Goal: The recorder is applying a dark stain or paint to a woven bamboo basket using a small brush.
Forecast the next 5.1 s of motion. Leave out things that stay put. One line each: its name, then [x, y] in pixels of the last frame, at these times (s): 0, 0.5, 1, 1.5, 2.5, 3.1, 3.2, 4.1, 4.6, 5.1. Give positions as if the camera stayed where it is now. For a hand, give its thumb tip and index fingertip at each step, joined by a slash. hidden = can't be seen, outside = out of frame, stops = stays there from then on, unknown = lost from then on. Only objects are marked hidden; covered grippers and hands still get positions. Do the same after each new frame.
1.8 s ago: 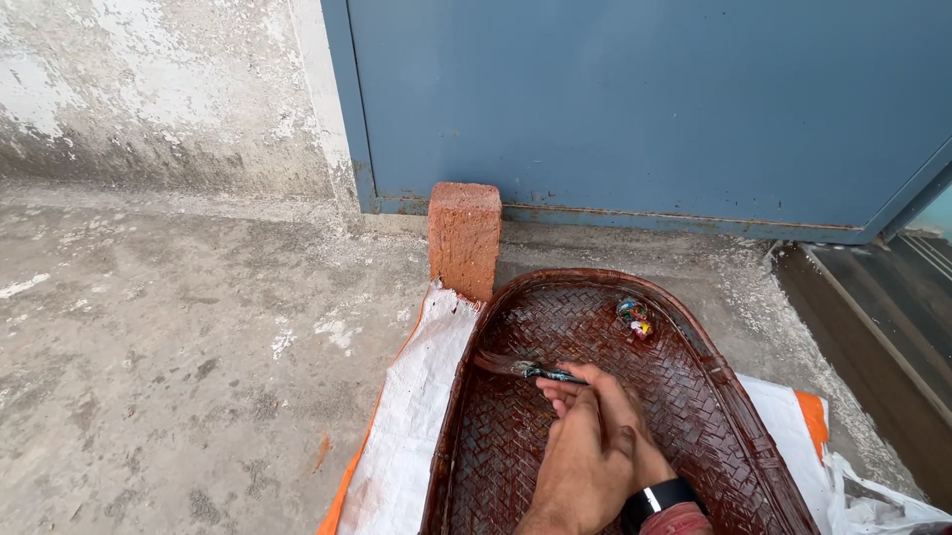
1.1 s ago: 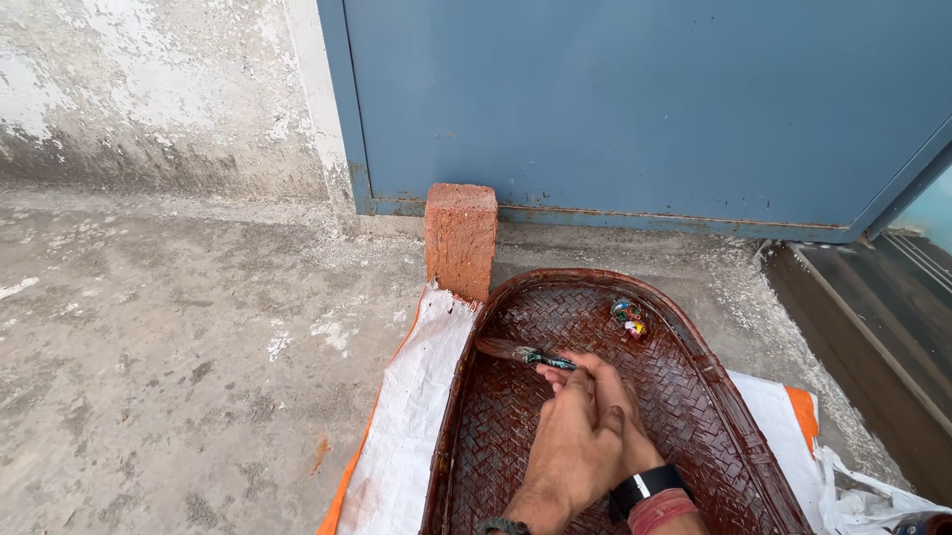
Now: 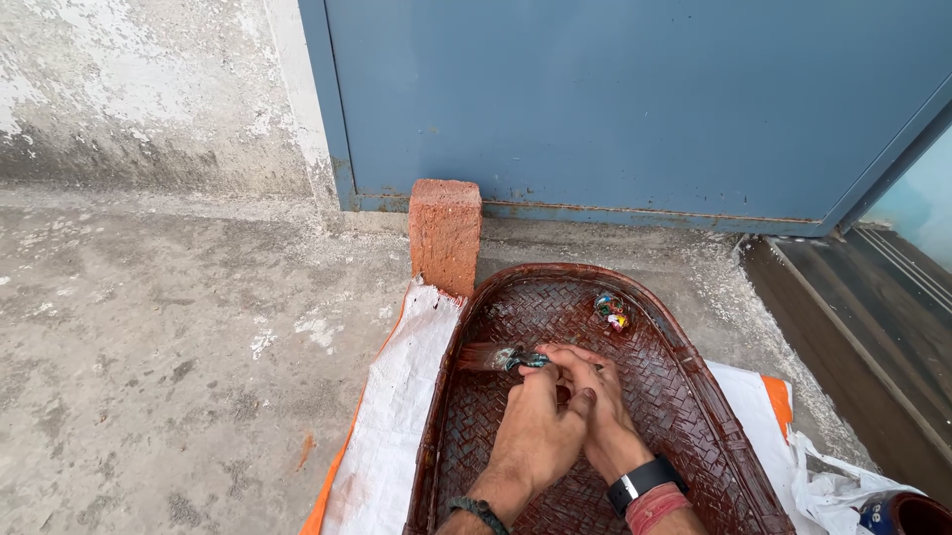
small black-handled paintbrush: [524, 360] [543, 346] [539, 376] [516, 364] [551, 399] hidden hidden [524, 405] [554, 404] [738, 362]
left hand: [581, 392]/[566, 385] [538, 384]/[542, 340] [528, 361]/[527, 364] [518, 362]/[515, 359] [541, 378]/[519, 338] [534, 406]/[524, 387] [525, 414]/[521, 399] [522, 390]/[513, 384] [547, 365]/[545, 356] [744, 369]/[732, 373]
right hand: [552, 349]/[537, 349] [547, 347]/[549, 343] [574, 324]/[573, 326] [527, 330]/[531, 328] [481, 352]/[497, 353] [500, 344]/[513, 363] [501, 347]/[512, 362] [545, 399]/[519, 361] [559, 389]/[562, 378] [728, 360]/[735, 361]

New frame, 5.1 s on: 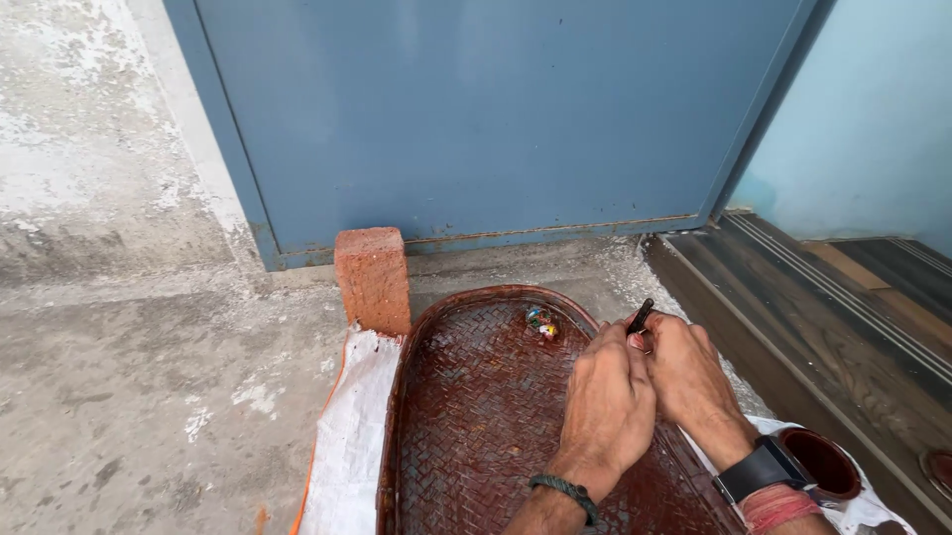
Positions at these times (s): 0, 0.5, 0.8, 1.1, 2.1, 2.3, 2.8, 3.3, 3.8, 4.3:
small black-handled paintbrush: [634, 336] [930, 393] [895, 434] [879, 441] [941, 448] [925, 443] [935, 443] outside [946, 464] [761, 381]
left hand: [633, 339]/[629, 345] [937, 383]/[926, 393] [914, 392]/[895, 412] [886, 411]/[872, 432] [924, 418]/[923, 442] [906, 413]/[913, 442] [924, 413]/[921, 441] outside [929, 409]/[913, 459] [724, 307]/[722, 326]
right hand: [628, 336]/[636, 337] [925, 397]/[934, 397] [908, 424]/[911, 418] [871, 452]/[879, 446] [942, 427]/outside [927, 423]/[939, 433] [940, 440]/[936, 442] outside outside/[951, 453] [780, 371]/[772, 371]

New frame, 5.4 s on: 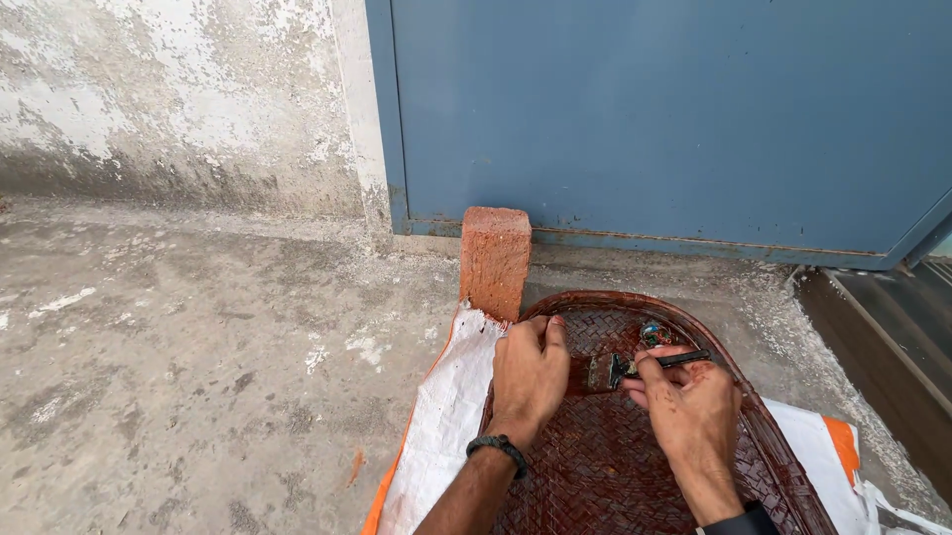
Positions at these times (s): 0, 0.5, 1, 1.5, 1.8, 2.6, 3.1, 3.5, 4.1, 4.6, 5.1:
small black-handled paintbrush: [628, 369] [615, 359] [578, 328] [581, 331] [610, 335] [706, 288] [748, 311] [750, 292] [696, 279] [664, 283] [770, 298]
woven bamboo basket tray: [632, 453] [632, 453] [632, 453] [606, 428] [604, 429] [664, 402] [686, 394] [701, 390] [708, 378] [719, 382] [720, 384]
left hand: [554, 318]/[556, 343] [524, 295]/[522, 306] [524, 272]/[521, 291] [511, 332]/[500, 336] [522, 326]/[508, 319] [536, 294]/[549, 279] [570, 273]/[581, 257] [583, 267]/[596, 250] [584, 260]/[589, 248] [593, 260]/[600, 248] [588, 268]/[599, 252]
right hand: [645, 361]/[643, 359] [632, 351]/[633, 348] [581, 312]/[592, 328] [585, 313]/[595, 318] [623, 318]/[630, 322] [730, 270]/[729, 271] [766, 310]/[768, 307] [751, 306]/[761, 301] [686, 286]/[707, 273] [678, 308]/[686, 285] [761, 326]/[763, 306]

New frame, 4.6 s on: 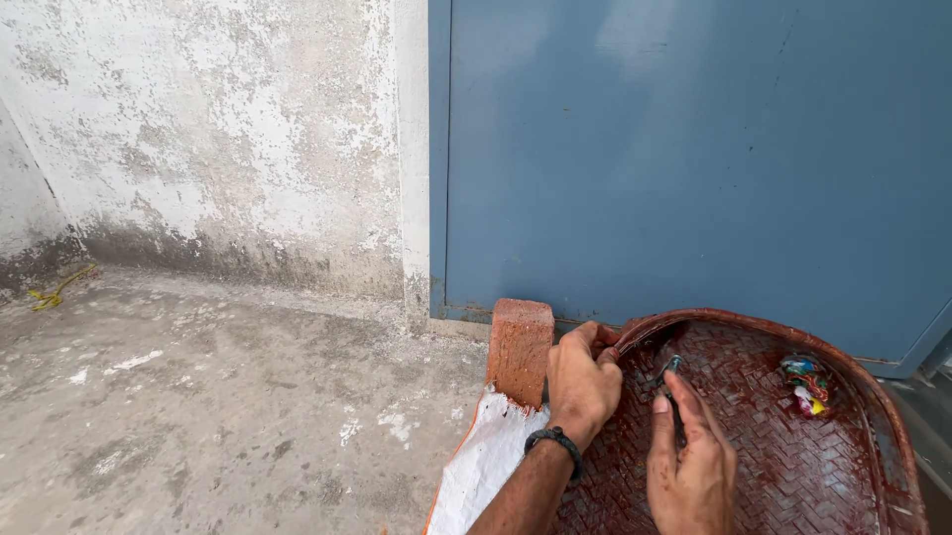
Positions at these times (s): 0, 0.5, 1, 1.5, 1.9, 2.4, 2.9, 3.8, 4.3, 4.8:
small black-handled paintbrush: [669, 380] [765, 402] [687, 396] [699, 383] [725, 407] [778, 393] [726, 421] [780, 410] [742, 431] [741, 430]
woven bamboo basket tray: [721, 479] [723, 481] [724, 485] [719, 483] [718, 488] [729, 483] [735, 491] [750, 494] [753, 500] [752, 503]
left hand: [606, 355]/[612, 345] [602, 362]/[612, 349] [603, 362]/[611, 350] [599, 363]/[607, 352] [602, 358]/[609, 347] [609, 359]/[619, 347] [611, 358]/[623, 347] [622, 356]/[632, 345] stops
right hand: [682, 405]/[690, 385] [758, 427]/[761, 409] [701, 413]/[690, 393] [719, 389]/[710, 376] [744, 404]/[734, 394] [781, 415]/[779, 401] [759, 421]/[747, 410] [775, 428]/[771, 412] [763, 435]/[748, 419] [771, 441]/[757, 432]

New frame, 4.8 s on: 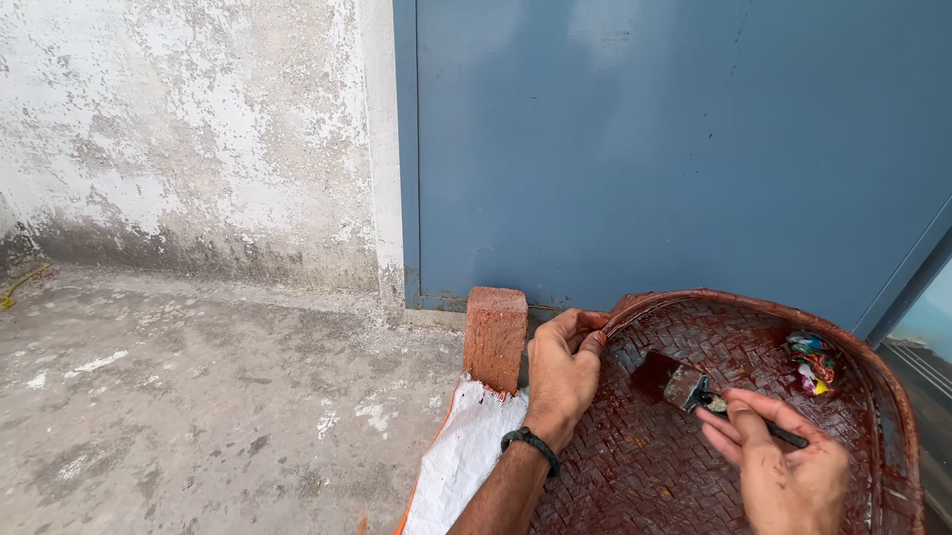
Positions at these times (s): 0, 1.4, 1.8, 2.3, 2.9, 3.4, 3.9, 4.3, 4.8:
small black-handled paintbrush: [710, 400] [635, 390] [705, 377] [645, 387] [660, 401] [749, 412] [735, 444] [666, 432] [689, 416]
woven bamboo basket tray: [718, 467] [727, 463] [724, 465] [715, 471] [717, 477] [716, 477] [716, 477] [668, 476] [642, 495]
left hand: [597, 336]/[609, 326] [600, 336]/[610, 325] [601, 338]/[609, 329] [600, 336]/[609, 327] [599, 339]/[609, 330] [593, 344]/[603, 332] [594, 342]/[603, 332] [561, 360]/[569, 350] [536, 376]/[541, 370]
right hand: [738, 408]/[725, 400] [659, 423]/[657, 399] [690, 410]/[690, 394] [657, 406]/[649, 391] [688, 425]/[686, 409] [748, 439]/[746, 422] [757, 445]/[746, 439] [680, 461]/[675, 450] [696, 436]/[692, 425]

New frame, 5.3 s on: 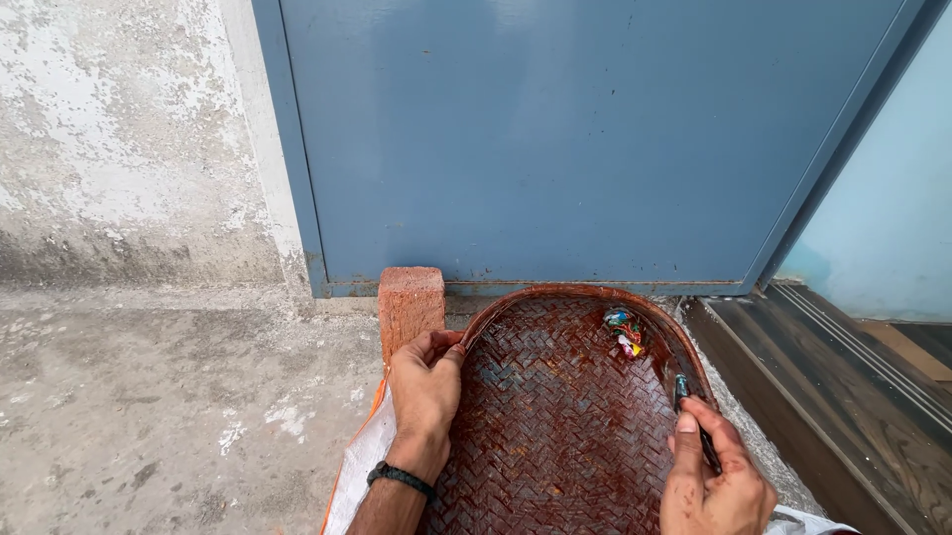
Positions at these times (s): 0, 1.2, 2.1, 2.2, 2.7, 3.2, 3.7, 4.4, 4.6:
small black-handled paintbrush: [684, 398] [616, 422] outside outside outside outside outside outside outside
woven bamboo basket tray: [568, 449] [540, 512] stops
left hand: [456, 350]/[463, 341] [702, 458]/[656, 423] [739, 474]/outside [747, 477]/outside [808, 482]/outside [847, 489]/outside outside outside outside
right hand: [694, 421]/[696, 406] [650, 460]/[648, 438] outside outside outside outside outside outside outside

